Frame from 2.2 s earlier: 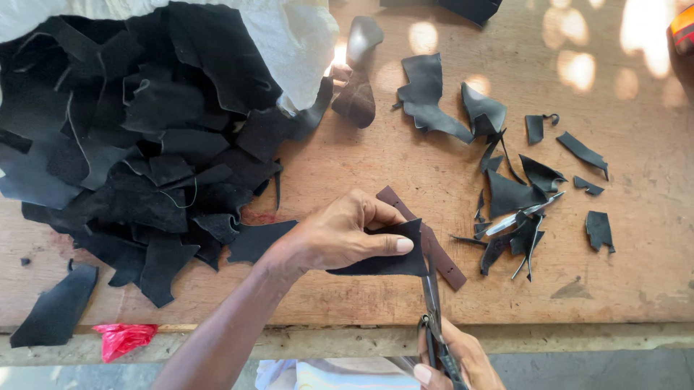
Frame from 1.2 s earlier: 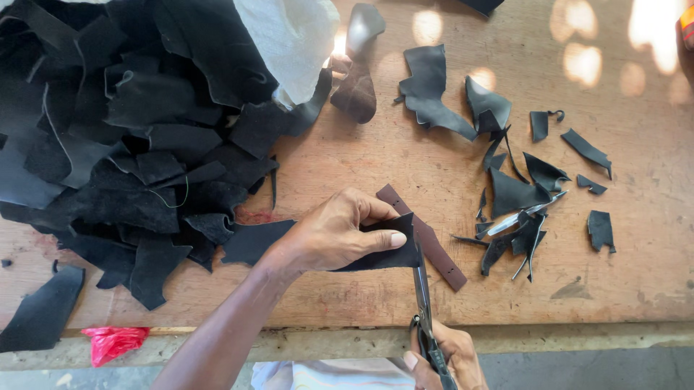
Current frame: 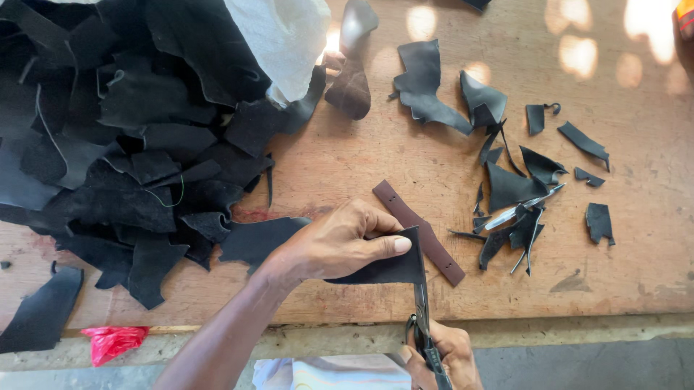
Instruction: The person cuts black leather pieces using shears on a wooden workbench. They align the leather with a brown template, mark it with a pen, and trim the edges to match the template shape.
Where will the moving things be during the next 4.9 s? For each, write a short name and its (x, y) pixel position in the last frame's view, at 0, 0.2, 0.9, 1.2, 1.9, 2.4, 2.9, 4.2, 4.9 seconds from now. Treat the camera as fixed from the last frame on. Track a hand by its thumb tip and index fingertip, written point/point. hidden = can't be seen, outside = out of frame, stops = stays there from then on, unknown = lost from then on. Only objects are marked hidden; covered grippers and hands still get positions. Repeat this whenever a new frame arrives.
metal shears with black handles: (423, 320) (421, 318) (448, 306) (516, 241) (514, 235) stops
tapered black leather strip: (388, 268) (390, 281) (379, 265) (351, 243) (333, 229) (345, 214) (342, 213) (347, 190) (344, 189)
brown strap template: (426, 236) (426, 236) (426, 236) (426, 236) (426, 236) (414, 213) (415, 199) (371, 197) (367, 194)
thin black leather trimming: hidden hidden (399, 227) (399, 227) (388, 273) (398, 275) stops
left hand: (408, 249)/(409, 248) (409, 259)/(406, 263) (393, 256)/(393, 247) (331, 246)/(332, 202) (309, 247)/(300, 210) (308, 227)/(300, 191) (321, 223)/(319, 178) (312, 218)/(312, 169) (313, 202)/(301, 161)
right hand: (403, 348)/(417, 353) (403, 358)/(413, 355) (427, 338)/(442, 336) (509, 288)/(538, 274) (414, 266)/(409, 253) (425, 234)/(436, 206) (425, 219)/(437, 196) (390, 223)/(377, 181) (390, 215)/(377, 176)

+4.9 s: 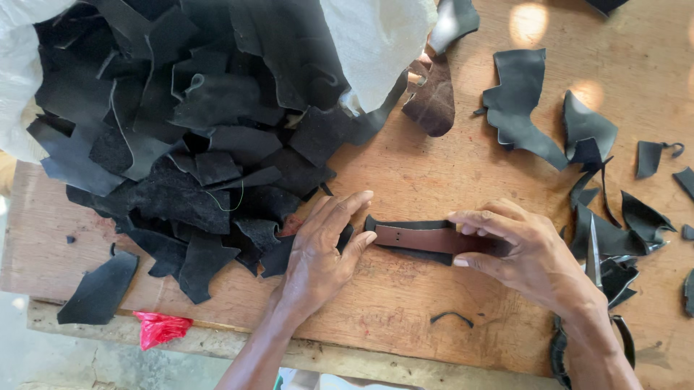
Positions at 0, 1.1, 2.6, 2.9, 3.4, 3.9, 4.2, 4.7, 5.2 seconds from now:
tapered black leather strip: (410, 225) (409, 246) stops
triangular black leather piece: (602, 238) (602, 238) (602, 238) outside (588, 321) (538, 303) (575, 305) (567, 175) (556, 174)
notched black leather scrap: (278, 258) (278, 258) (391, 270) (533, 212) (555, 175) stops
boot-shaped black leather scrap: (517, 110) (517, 110) (517, 110) (517, 110) (517, 110) (521, 92) (465, 71) (454, 101) (565, 70)
curved black leather scrap: (588, 130) (588, 130) (588, 130) (588, 130) (588, 130) (606, 130) (583, 129) (574, 123) (568, 128)
folded black leather scrap: (644, 218) (644, 218) (644, 218) (644, 218) (672, 233) (607, 131) (545, 109) (521, 107) hidden
left hand: (374, 237)/(369, 191) (365, 261)/(388, 241) (382, 260)/(392, 242) (532, 195)/(544, 182) (654, 224)/(660, 222) (603, 146)/(623, 124) (531, 119)/(555, 90) (486, 91)/(465, 37) (611, 21)/(563, 25)
right hand: (458, 263)/(450, 217) (510, 290)/(522, 258) (631, 253)/(664, 247) outside (621, 318)/(624, 313) (551, 286)/(589, 240) (598, 298)/(607, 275) (584, 148)/(609, 135) (574, 149)/(602, 130)

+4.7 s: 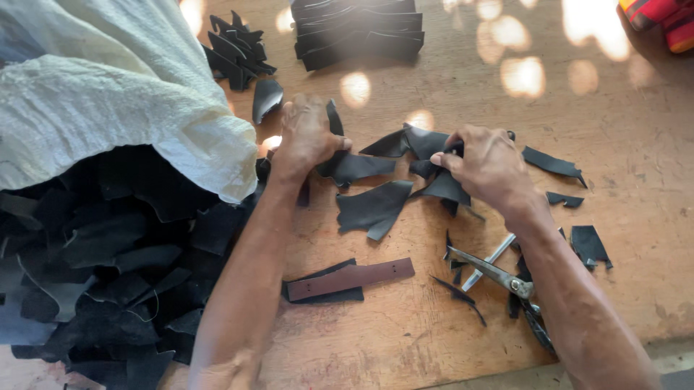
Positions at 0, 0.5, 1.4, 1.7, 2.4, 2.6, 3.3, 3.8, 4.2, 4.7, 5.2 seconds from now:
tapered black leather strip: (325, 295) (325, 295) (325, 295) (325, 295) (325, 295) (325, 295) (325, 295) (336, 295) (340, 287) (332, 285) (325, 273)
triangular black leather piece: (445, 184) (440, 185) (442, 139) (433, 137) (331, 253) (335, 236) (358, 214) (419, 240) (430, 262) (379, 275) (370, 272)
notched black leather scrap: (374, 208) (374, 208) (374, 208) (356, 218) (197, 262) (240, 260) (227, 291) stops
boot-shaped black leather scrap: (338, 157) (378, 118) (418, 146) (381, 156) (255, 234) (259, 226) (258, 235) stops
curved black leather scrap: (425, 144) (430, 147) (398, 115) (388, 115) (254, 216) (238, 230) (196, 265) stops
left hand: (351, 144)/(320, 112) (371, 85)/(359, 91) (403, 182)/(399, 168) (359, 196)/(356, 171) (215, 260)/(174, 237) (228, 262)/(209, 253) (308, 325)/(306, 305) (343, 317)/(332, 258) (344, 308)/(328, 273) (339, 308)/(330, 278) (363, 344)/(341, 296)
right hand: (437, 162)/(458, 143) (438, 162)/(456, 139) (414, 120)/(420, 107) (411, 126)/(417, 111) (292, 246)/(298, 234) (301, 230)/(304, 216) (364, 210)/(361, 189) (428, 245)/(424, 223) (443, 265)/(436, 241) (399, 275)/(400, 245) (380, 314)/(369, 262)

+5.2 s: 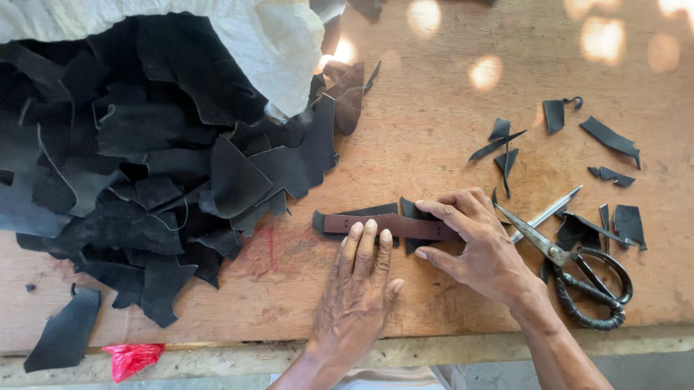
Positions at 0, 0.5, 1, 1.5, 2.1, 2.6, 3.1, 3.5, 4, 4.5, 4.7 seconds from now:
triangular black leather piece: (418, 213) (408, 211) (408, 207) (418, 210) (417, 208) (412, 207) (412, 206) stops
left hand: (401, 283)/(385, 233) (401, 278)/(387, 231) (398, 272)/(398, 226) (401, 272)/(401, 228) (387, 270)/(382, 227) (381, 276)/(380, 229) (387, 280)/(381, 228) (383, 274)/(378, 228) stops
right hand: (422, 256)/(420, 203) (417, 255)/(406, 211) (429, 253)/(415, 206) (467, 223)/(463, 210) (472, 226)/(459, 207) (428, 250)/(431, 206) (430, 245)/(432, 204) (429, 245)/(431, 203) (423, 237)/(425, 206) stops

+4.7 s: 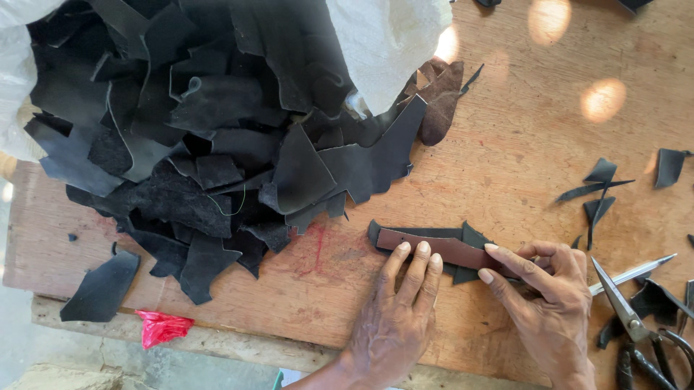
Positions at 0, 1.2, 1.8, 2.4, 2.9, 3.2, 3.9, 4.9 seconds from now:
left hand: (431, 309)/(433, 257) (422, 307)/(454, 261) (421, 307)/(472, 268) (422, 305)/(447, 256) (426, 300)/(450, 256) (446, 303)/(471, 263) (462, 312)/(487, 272) (448, 315)/(484, 275)
right hand: (483, 279)/(493, 248) (492, 301)/(504, 239) (530, 290)/(534, 262) (475, 289)/(495, 243) (474, 289)/(495, 243) (484, 288)/(507, 242) (554, 314)/(567, 298) (518, 285)/(535, 262)

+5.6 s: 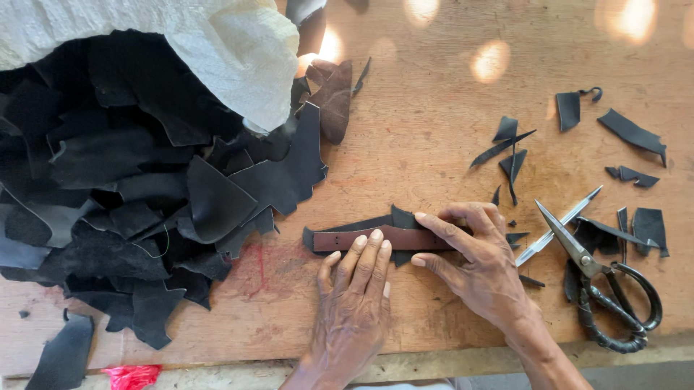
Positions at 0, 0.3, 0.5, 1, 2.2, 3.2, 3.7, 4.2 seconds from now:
left hand: (388, 289)/(384, 244) (388, 289)/(384, 243) (389, 289)/(385, 244) (392, 290)/(393, 243) (390, 290)/(396, 239) (419, 295)/(411, 241) (416, 288)/(406, 239) (414, 286)/(403, 240)
right hand: (416, 263)/(420, 217) (415, 264)/(421, 217) (414, 265)/(420, 218) (414, 264)/(417, 217) (421, 270)/(407, 222) (426, 268)/(421, 234) (429, 253)/(423, 224) (428, 252)/(422, 222)

